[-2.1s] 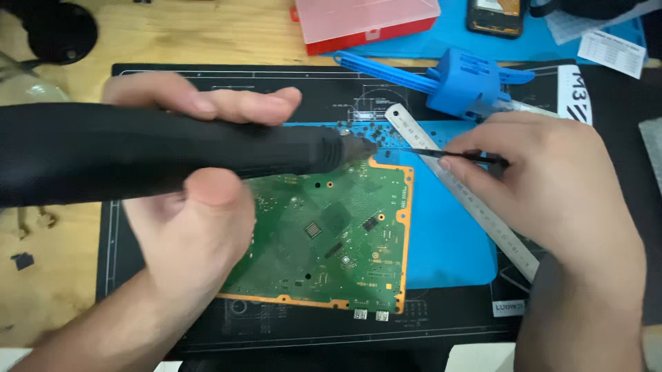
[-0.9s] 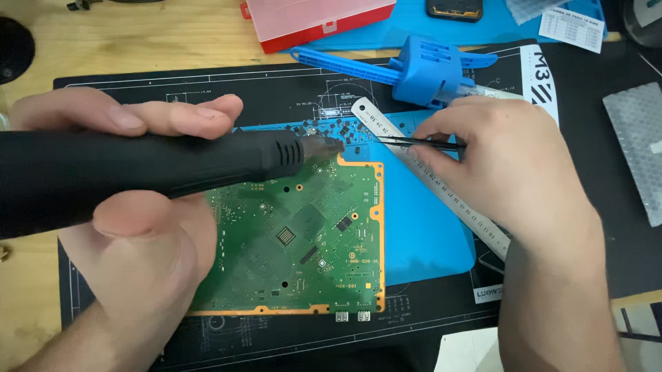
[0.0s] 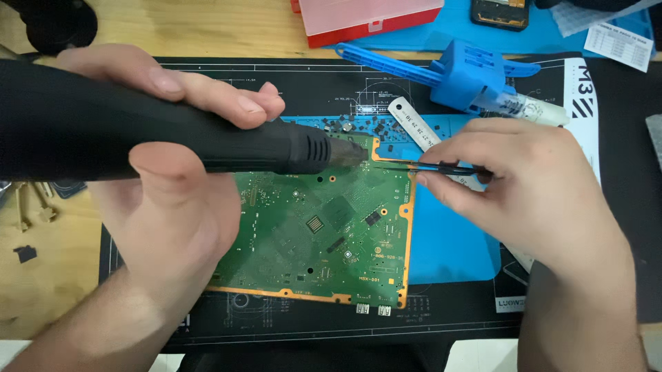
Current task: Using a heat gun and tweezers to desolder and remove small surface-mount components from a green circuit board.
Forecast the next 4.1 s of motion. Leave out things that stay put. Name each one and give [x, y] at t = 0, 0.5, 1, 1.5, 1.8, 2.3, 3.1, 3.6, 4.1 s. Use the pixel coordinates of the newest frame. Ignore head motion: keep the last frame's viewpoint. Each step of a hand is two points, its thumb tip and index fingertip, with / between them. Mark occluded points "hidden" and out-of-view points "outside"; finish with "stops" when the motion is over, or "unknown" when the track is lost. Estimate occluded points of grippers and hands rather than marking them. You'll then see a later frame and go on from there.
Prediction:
black heat gun: [160, 127] [146, 130] [153, 140] [161, 141] [168, 140] [176, 133] [145, 126] [134, 130] [126, 126]
black tweezers: [432, 167] [426, 171] [450, 191] [455, 192] [458, 192] [459, 185] [460, 188] [455, 187] [429, 164]
left hand: [159, 164]/[164, 96] [164, 165]/[165, 99] [203, 131]/[175, 102] [199, 138]/[177, 104] [182, 136]/[167, 97] [172, 128]/[162, 92] [156, 135]/[161, 93] [133, 138]/[146, 93] [96, 111]/[104, 72]
right hand: [421, 183]/[428, 172] [414, 184]/[418, 176] [436, 213]/[433, 197] [445, 213]/[439, 194] [447, 209]/[443, 194] [445, 207]/[444, 190] [447, 214]/[441, 191] [439, 209]/[435, 191] [432, 179]/[422, 161]

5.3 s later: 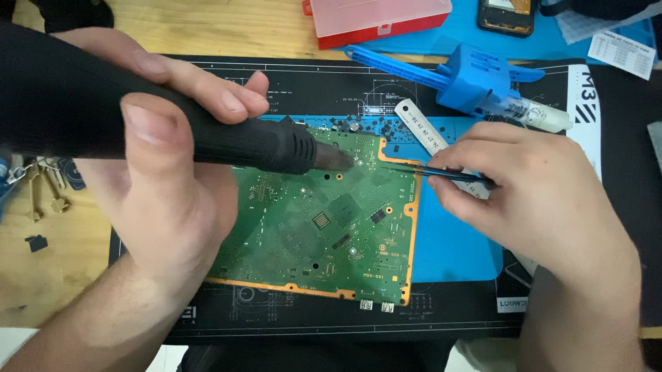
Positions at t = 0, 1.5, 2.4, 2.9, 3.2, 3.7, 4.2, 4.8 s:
black heat gun: [155, 114] [142, 109] [133, 106] [108, 105] [100, 106] stops
black tweezers: [440, 173] [410, 178] [369, 171] [352, 169] stops
left hand: [153, 114]/[151, 77] [74, 72]/[94, 30] [67, 68]/[86, 12] [67, 59]/[123, 33] [77, 62]/[148, 90] [91, 66]/[164, 102] [88, 65]/[169, 103] [88, 65]/[153, 89]
right hand: [436, 186]/[436, 173] [409, 195]/[407, 181] [375, 184]/[374, 172] [360, 181]/[360, 173] stops

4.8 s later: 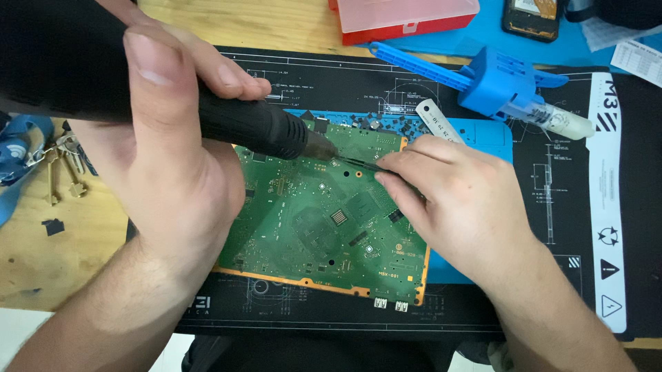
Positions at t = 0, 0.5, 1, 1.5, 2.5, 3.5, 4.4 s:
black heat gun: [155, 88] [154, 86] [155, 87] [159, 88] [157, 84] [112, 60] [83, 52]
left hand: [156, 47]/[200, 76] [156, 44]/[212, 87] [151, 44]/[198, 76] [152, 43]/[214, 88] [157, 45]/[216, 91] [152, 35]/[208, 75] [152, 38]/[180, 50]

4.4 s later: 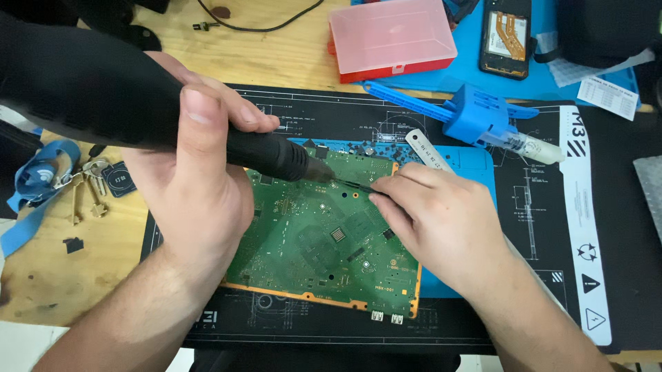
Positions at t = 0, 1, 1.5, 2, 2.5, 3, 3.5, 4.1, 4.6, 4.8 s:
left hand: [202, 98]/[215, 101] [204, 97]/[220, 104] [211, 97]/[232, 112] [211, 98]/[221, 103] [210, 95]/[236, 116] [208, 97]/[229, 111] [207, 96]/[233, 116] [207, 98]/[237, 122] [210, 98]/[241, 121] [207, 97]/[226, 107]

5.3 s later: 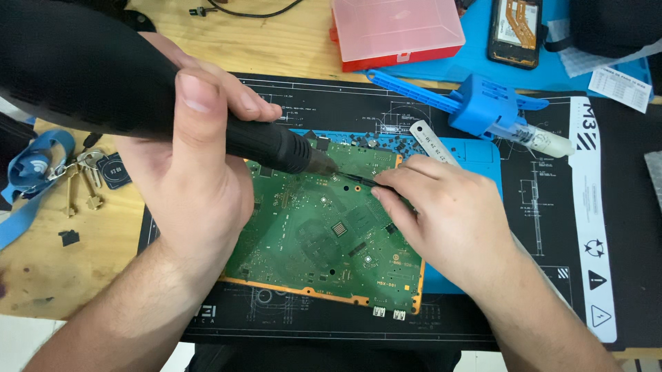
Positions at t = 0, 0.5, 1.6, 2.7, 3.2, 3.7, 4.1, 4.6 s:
black heat gun: [148, 92] [148, 92] [158, 97] [218, 146] [223, 147] [233, 147] [255, 145] [121, 93]
black tweezers: [371, 184] [371, 183] [465, 156] [524, 164] [516, 165] [522, 165] [463, 174] [383, 183]
left hand: [201, 80]/[241, 112] [200, 79]/[237, 111] [187, 88]/[184, 59] [173, 134]/[190, 115] [192, 143]/[199, 115] [202, 141]/[207, 119] [192, 97]/[198, 97] [197, 89]/[230, 99]
right hand: [380, 193]/[381, 189] [379, 193]/[380, 189] [464, 162]/[464, 158] [530, 170]/[523, 177] [524, 170]/[513, 180] [531, 170]/[519, 179] [458, 185]/[457, 179] [391, 199]/[392, 187]

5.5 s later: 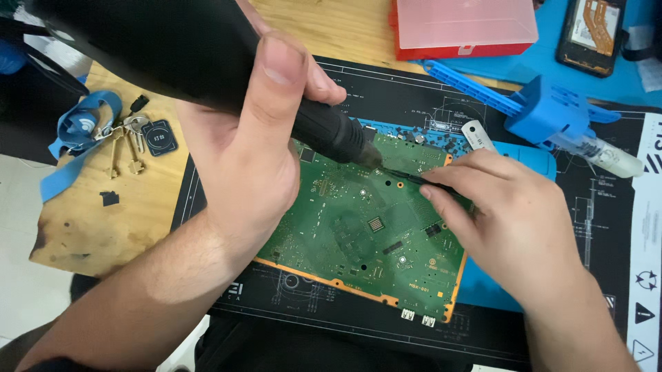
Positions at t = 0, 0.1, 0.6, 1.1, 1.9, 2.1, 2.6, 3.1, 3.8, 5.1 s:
black heat gun: [202, 60] [202, 60] [221, 67] [260, 103] [291, 130] [301, 123] [200, 65] [204, 66] [208, 67] [217, 70]
black tweezers: [422, 181] [422, 181] [474, 173] [574, 178] [583, 179] [559, 169] [428, 185] [427, 175] stops
left hand: [287, 50]/[320, 97] [287, 51]/[320, 97] [271, 53]/[279, 25] unknown
right hand: [426, 195]/[428, 185] [426, 195]/[427, 184] [473, 183]/[478, 175] [578, 182]/[565, 189] [587, 184]/[576, 192] [553, 181]/[555, 169] [436, 204]/[437, 190] [433, 188]/[436, 178] [429, 187]/[432, 178] [429, 185]/[431, 179]

